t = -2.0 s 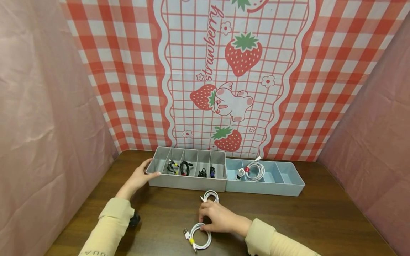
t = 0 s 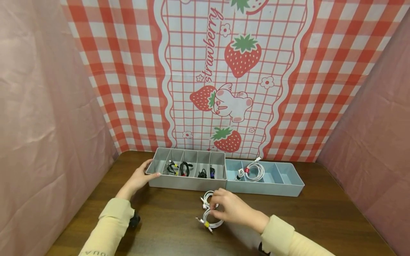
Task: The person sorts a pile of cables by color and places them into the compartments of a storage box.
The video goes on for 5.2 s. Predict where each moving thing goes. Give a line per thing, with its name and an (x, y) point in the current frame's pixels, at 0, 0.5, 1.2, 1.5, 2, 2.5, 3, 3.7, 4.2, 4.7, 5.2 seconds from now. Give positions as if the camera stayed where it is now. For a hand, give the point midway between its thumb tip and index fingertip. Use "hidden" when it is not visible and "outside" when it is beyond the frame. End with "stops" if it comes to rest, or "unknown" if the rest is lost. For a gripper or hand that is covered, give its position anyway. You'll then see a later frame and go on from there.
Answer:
white coiled cable with yellow tie: (212, 219) (217, 214) (224, 207) (229, 202) (239, 193) (250, 186) (258, 180) (267, 173) (274, 169) (277, 166) (281, 166)
right hand: (214, 210) (219, 206) (226, 198) (232, 194) (243, 185) (255, 178) (263, 172) (274, 167) (281, 162) (287, 160) (291, 160)

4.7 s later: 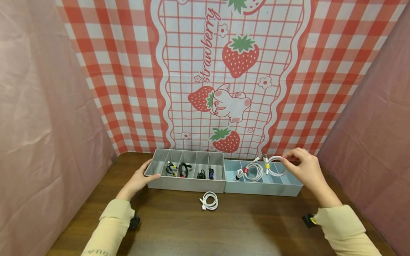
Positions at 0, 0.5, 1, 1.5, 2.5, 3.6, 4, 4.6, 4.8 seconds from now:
white coiled cable with yellow tie: (276, 166) (279, 166) (280, 167) (277, 169) (273, 175) (272, 176) stops
right hand: (285, 160) (289, 159) (288, 160) (286, 162) (281, 168) (277, 169) stops

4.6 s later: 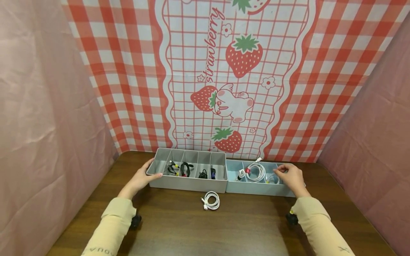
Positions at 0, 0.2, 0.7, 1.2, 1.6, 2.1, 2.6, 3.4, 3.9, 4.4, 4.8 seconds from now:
right hand: (279, 170) (280, 169) (280, 167) (280, 162) (282, 161) (282, 158) (280, 159) (271, 161) (262, 168) (255, 174) (248, 179)

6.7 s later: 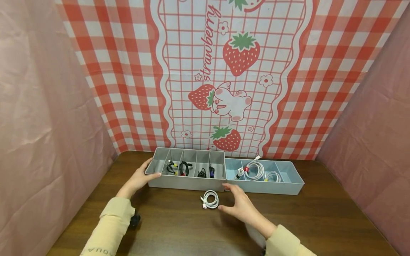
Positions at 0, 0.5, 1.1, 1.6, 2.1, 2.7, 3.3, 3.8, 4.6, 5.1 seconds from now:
white coiled cable with white tie: (210, 199) (210, 199) (209, 199) (209, 202) (210, 203) (213, 204) (215, 202) (217, 198) (224, 191) (229, 186)
right hand: (224, 195) (220, 197) (216, 198) (214, 200) (214, 201) (216, 202) (218, 200) (221, 196) (227, 188) (232, 182)

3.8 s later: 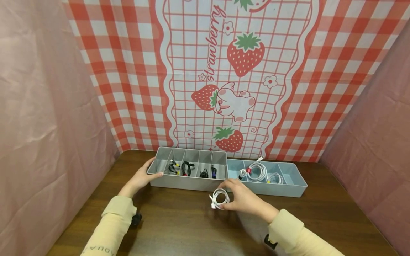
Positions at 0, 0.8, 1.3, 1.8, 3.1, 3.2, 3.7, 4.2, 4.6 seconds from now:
white coiled cable with white tie: (220, 199) (227, 192) (232, 187) (240, 181) (267, 163) (269, 161) (279, 157) (287, 154) (292, 154)
right hand: (223, 197) (229, 189) (235, 183) (243, 179) (269, 162) (271, 161) (281, 157) (290, 154) (295, 155)

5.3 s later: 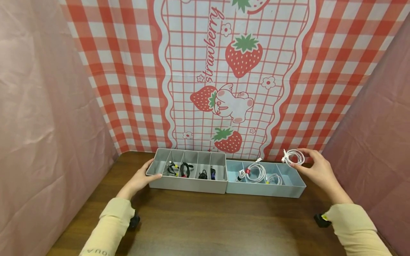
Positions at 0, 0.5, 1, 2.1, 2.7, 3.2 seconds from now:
white coiled cable with white tie: (293, 159) (294, 162) (296, 168) (294, 176) stops
right hand: (297, 158) (297, 161) (300, 167) (297, 173) stops

